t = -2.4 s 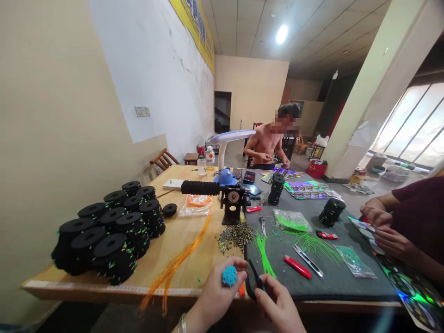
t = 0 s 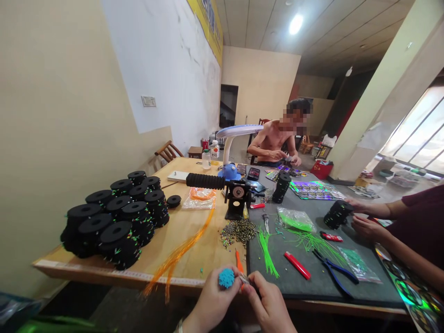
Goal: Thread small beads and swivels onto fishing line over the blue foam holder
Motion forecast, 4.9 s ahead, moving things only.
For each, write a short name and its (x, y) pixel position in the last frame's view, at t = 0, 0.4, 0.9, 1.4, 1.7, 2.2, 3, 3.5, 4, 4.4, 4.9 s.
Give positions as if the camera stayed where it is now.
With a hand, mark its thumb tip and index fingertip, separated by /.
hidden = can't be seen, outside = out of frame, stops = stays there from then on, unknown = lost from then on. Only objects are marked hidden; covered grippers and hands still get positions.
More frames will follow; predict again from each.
blue foam holder: (226, 278) (226, 280) (223, 278) (221, 278) (222, 278) (227, 276) (228, 277) (227, 276) (215, 270) (214, 269) (219, 270)
red lighter: (297, 265) (297, 265) (297, 265) (290, 257) (296, 253) (251, 274) (249, 276) (249, 274) (290, 253) (291, 255) (299, 263)
left hand: (242, 278)/(238, 279) (244, 279)/(241, 278) (241, 276)/(240, 282) (241, 274)/(238, 280) (240, 271)/(237, 277) (241, 269)/(243, 272) (239, 269)/(243, 272) (239, 268)/(242, 273) (236, 265)/(229, 269) (233, 264)/(226, 268) (233, 269)/(228, 270)
right hand: (245, 285)/(247, 294) (248, 283)/(252, 298) (266, 270)/(267, 279) (292, 259)/(287, 256) (292, 256)/(288, 259) (250, 253)/(248, 283) (249, 254)/(247, 286) (252, 253)/(246, 284) (291, 251)/(291, 258) (282, 256)/(287, 251) (239, 267)/(232, 266)

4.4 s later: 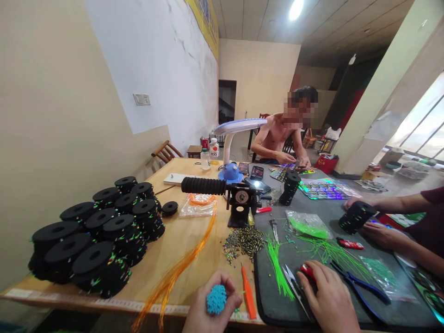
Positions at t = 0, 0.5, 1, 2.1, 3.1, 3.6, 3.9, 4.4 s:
blue foam holder: (216, 300) (223, 298) (220, 305) (212, 306) (209, 313) (202, 320) (198, 323) outside
red lighter: (307, 272) (318, 280) stops
left hand: (240, 293)/(231, 297) (239, 297)/(234, 298) (238, 305)/(238, 304) (233, 302)/(231, 302) (225, 316)/(225, 316) (219, 317)/(217, 321) (217, 316)/(215, 320) (203, 332)/outside
right hand: (298, 275)/(302, 266) (248, 299)/(238, 296) (252, 298)/(247, 300) (241, 301)/(237, 306) (236, 313)/(230, 316) (231, 315)/(226, 319) (229, 316)/(222, 320) (226, 307)/(220, 308)

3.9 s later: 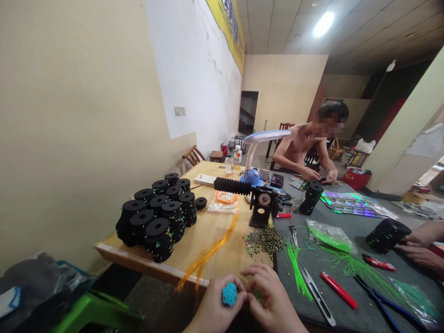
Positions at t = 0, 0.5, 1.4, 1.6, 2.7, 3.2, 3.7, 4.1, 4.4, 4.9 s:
blue foam holder: (229, 294) (216, 311) (212, 319) (213, 314) hidden hidden (242, 312) (261, 288) (265, 293) (262, 291)
thin green tube: hidden hidden hidden hidden hidden hidden (297, 267) (284, 278) (285, 289) (281, 283)
left hand: (244, 293)/(242, 296) (231, 304)/(230, 311) (211, 302)/(223, 289) (213, 297)/(224, 290) unknown
right hand: (254, 296)/(248, 296) (251, 288)/(246, 288) (251, 296)/(243, 297) (254, 297)/(246, 299) (299, 280)/(295, 282) (299, 270)/(296, 275) (298, 269)/(301, 276) (289, 287)/(293, 292) (286, 295)/(290, 300) (313, 283)/(312, 284)

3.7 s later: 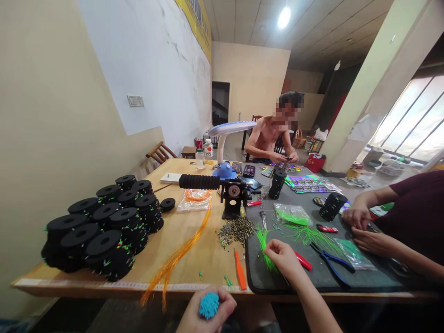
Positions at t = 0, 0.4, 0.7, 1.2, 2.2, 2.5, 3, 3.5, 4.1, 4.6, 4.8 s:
blue foam holder: (209, 305) (228, 277) (233, 280) (229, 279) (223, 266) (224, 265) (224, 265) (223, 266) (222, 265) (219, 266) (219, 268)
red lighter: (303, 261) (303, 261) (303, 261) (303, 261) (254, 277) (254, 279) (253, 277) (254, 276) (251, 278) (268, 273) (295, 254)
thin green tube: (264, 248) (251, 261) (251, 271) (247, 266) (240, 256) (241, 257) (241, 256) (240, 256) (239, 256) hidden hidden
left hand: (236, 297)/(230, 307) (253, 277)/(247, 285) (259, 286)/(249, 289) (253, 278)/(245, 288) (243, 262)/(237, 267) (245, 262)/(237, 268) (245, 262)/(237, 270) (243, 261)/(235, 270) (243, 262)/(235, 270) (237, 264)/(234, 269) (236, 266)/(233, 271)
right hand: (264, 250)/(268, 255) (254, 268)/(259, 271) (251, 277)/(256, 279) (276, 258)/(276, 260) (253, 258)/(251, 284) (253, 258)/(250, 288) (251, 257)/(247, 284) (251, 254)/(247, 287) (249, 255)/(246, 287) (269, 256)/(263, 280) (291, 253)/(289, 260)

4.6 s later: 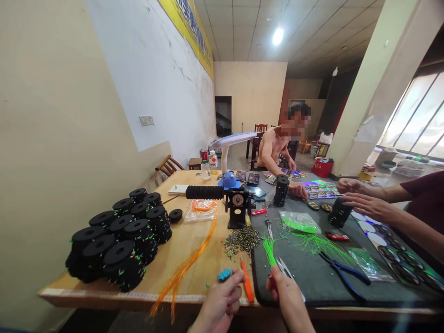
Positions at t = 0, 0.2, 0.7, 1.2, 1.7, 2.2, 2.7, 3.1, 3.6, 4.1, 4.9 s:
blue foam holder: (224, 275) (224, 277) (222, 285) (220, 294) (220, 300) (216, 302) (215, 302) (215, 303) stops
red lighter: (273, 282) (301, 263) (308, 271) stops
thin green tube: hidden hidden hidden hidden hidden (234, 292) (237, 299) (240, 305) (240, 304) (240, 304) (238, 301)
left hand: (241, 272)/(239, 278) (240, 274)/(238, 281) (240, 282)/(235, 285) (241, 291)/(236, 298) (243, 297)/(240, 301) (235, 297)/(234, 306) (237, 300)/(235, 296) (236, 302)/(235, 297) (237, 303)/(236, 300) stops
right hand: (273, 264)/(269, 291) (296, 262)/(296, 270) (268, 283)/(266, 289) (240, 291)/(246, 305) (242, 295)/(244, 312) (269, 266)/(267, 268) (268, 271)/(266, 276) (244, 314)/(244, 324) stops

